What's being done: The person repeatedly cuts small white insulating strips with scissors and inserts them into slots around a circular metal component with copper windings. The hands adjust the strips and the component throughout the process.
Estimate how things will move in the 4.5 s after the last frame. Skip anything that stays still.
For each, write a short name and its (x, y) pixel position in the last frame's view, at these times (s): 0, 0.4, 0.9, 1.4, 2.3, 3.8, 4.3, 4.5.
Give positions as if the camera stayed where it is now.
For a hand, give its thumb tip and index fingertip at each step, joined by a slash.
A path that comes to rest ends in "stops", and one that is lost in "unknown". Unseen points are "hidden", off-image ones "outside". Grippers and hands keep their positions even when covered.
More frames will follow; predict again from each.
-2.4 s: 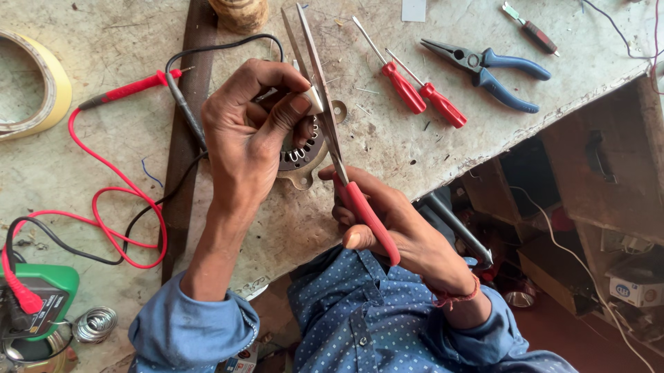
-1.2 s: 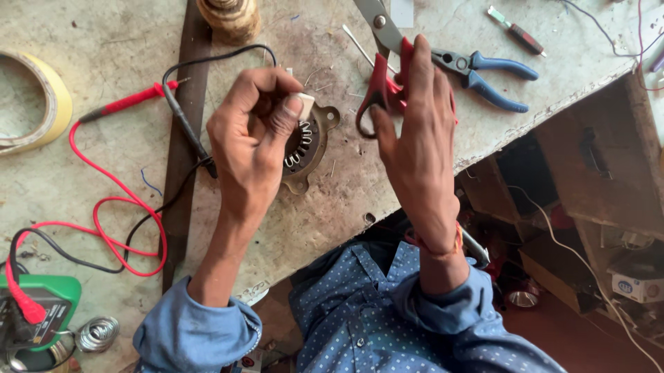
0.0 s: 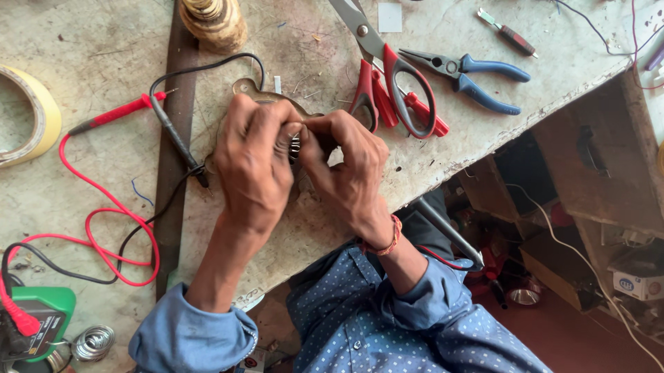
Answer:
small white insulating strip: hidden hidden (297, 136) (297, 136) (298, 135) (297, 138) (277, 153) (274, 130)
left hand: (301, 115)/(292, 112) (286, 134)/(287, 126) (296, 134)/(283, 119) (305, 129)/(287, 132) (297, 131)/(286, 130) (296, 128)/(290, 129) (266, 139)/(270, 137) (267, 122)/(270, 125)
right hand: (303, 131)/(309, 128) (308, 141)/(310, 143) (304, 142)/(296, 127) (300, 142)/(306, 128) (302, 145)/(299, 137) (304, 149)/(302, 145) (296, 153)/(298, 155) (305, 145)/(303, 136)

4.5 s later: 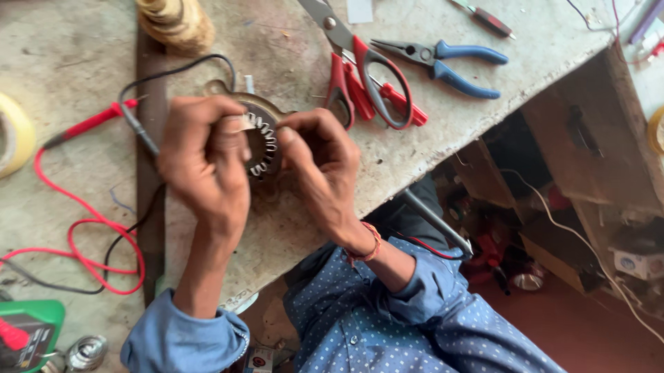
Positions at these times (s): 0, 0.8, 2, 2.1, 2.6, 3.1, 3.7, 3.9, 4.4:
small white insulating strip: (247, 122) (264, 119) (279, 121) stops
left hand: (239, 114)/(243, 117) (261, 108)/(257, 110) (272, 117)/(269, 111) stops
right hand: (284, 138)/(282, 129) (279, 138)/(280, 116) (295, 126)/(291, 115) stops

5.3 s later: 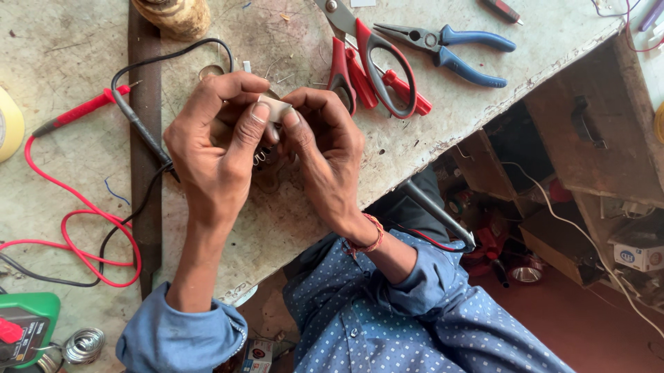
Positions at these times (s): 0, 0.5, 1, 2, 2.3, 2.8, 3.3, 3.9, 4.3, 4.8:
small white insulating strip: (273, 108) (280, 112) (278, 108) hidden hidden (274, 116) (281, 122) (282, 114) stops
left hand: (267, 99)/(265, 84) (280, 114)/(264, 102) (274, 103)/(261, 97) (283, 112)/(269, 110) (280, 113)/(265, 108) (283, 113)/(272, 105) (285, 117)/(268, 121) (282, 110)/(272, 112) (276, 113)/(268, 115) (282, 120)/(277, 118)
right hand: (290, 116)/(288, 103) (295, 113)/(287, 102) (291, 122)/(303, 99) (283, 128)/(287, 112) (279, 130)/(284, 120) (285, 126)/(291, 111) (282, 127)/(292, 122) (290, 119)/(294, 117) (286, 127)/(289, 129) (305, 121)/(297, 116)

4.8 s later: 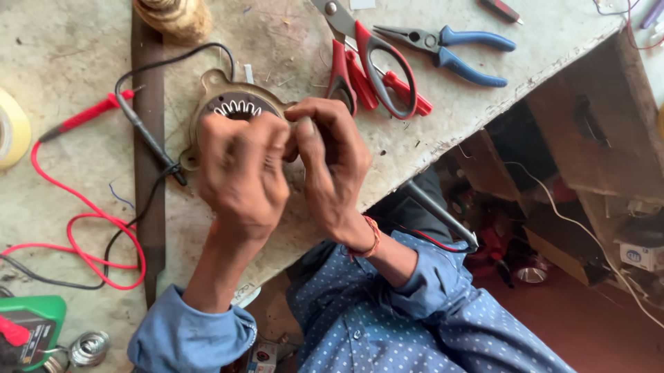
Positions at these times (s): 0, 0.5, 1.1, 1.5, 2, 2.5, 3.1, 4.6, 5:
left hand: (283, 122)/(278, 120) (279, 112)/(275, 112) (278, 126)/(278, 120) (271, 121)/(263, 117) (284, 124)/(286, 113) (278, 116)/(286, 101) (270, 106)/(276, 100) (275, 107)/(262, 119) (282, 118)/(267, 118)
right hand: (306, 123)/(299, 118) (292, 126)/(289, 114) (289, 133)/(284, 132) (284, 132)/(281, 133) (284, 132)/(278, 132) (289, 126)/(299, 101) (297, 120)/(304, 109) (284, 127)/(283, 116) (290, 121)/(284, 110)

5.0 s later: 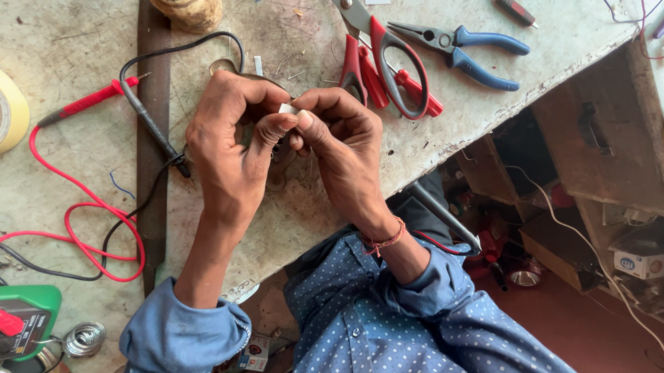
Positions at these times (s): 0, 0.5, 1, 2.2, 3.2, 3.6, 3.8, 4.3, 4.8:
small white insulating strip: (288, 110) (292, 115) hidden (285, 110) (271, 123) (275, 132) (277, 136) stops
circular metal motor stator: (252, 123) (252, 123) (252, 123) (248, 127) (233, 116) (248, 125) (244, 123) stops
left hand: (297, 115)/(280, 113) (295, 107)/(273, 123) (297, 106)/(275, 118) (247, 104)/(207, 65) (225, 97)/(176, 62) (244, 113)/(192, 75) (249, 114)/(194, 77) (246, 115)/(191, 76) (234, 114)/(185, 73)
right hand: (302, 118)/(297, 107) (297, 121)/(292, 111) (301, 117)/(300, 107) (298, 116)/(301, 103) (285, 134)/(275, 116) (288, 147)/(288, 131) (282, 142)/(292, 134) (266, 152)/(281, 133) (275, 148)/(288, 127)

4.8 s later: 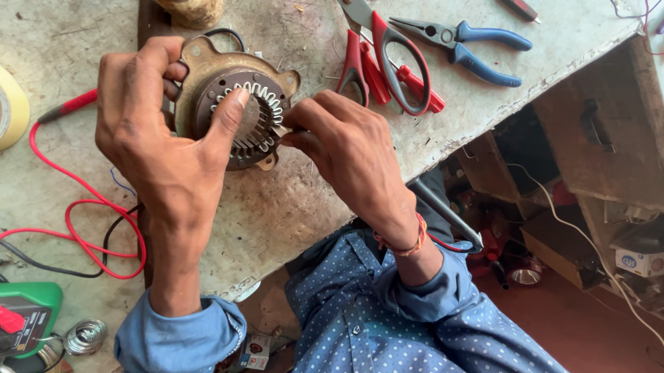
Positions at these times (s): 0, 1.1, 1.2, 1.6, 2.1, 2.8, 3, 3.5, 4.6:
left hand: (237, 108)/(188, 66) (241, 109)/(191, 60) (239, 111)/(193, 58) (247, 106)/(198, 58) (249, 112)/(201, 61) (253, 111)/(205, 62) (252, 114)/(204, 63) (250, 115)/(202, 63) (228, 73)/(190, 56)
right hand: (278, 143)/(291, 121) (283, 131)/(292, 122) (285, 129)/(298, 120) (290, 123)/(297, 91) (292, 129)/(301, 92) (288, 129)/(299, 94) (293, 125)/(302, 91) (283, 129)/(302, 85) (284, 103)/(291, 89)

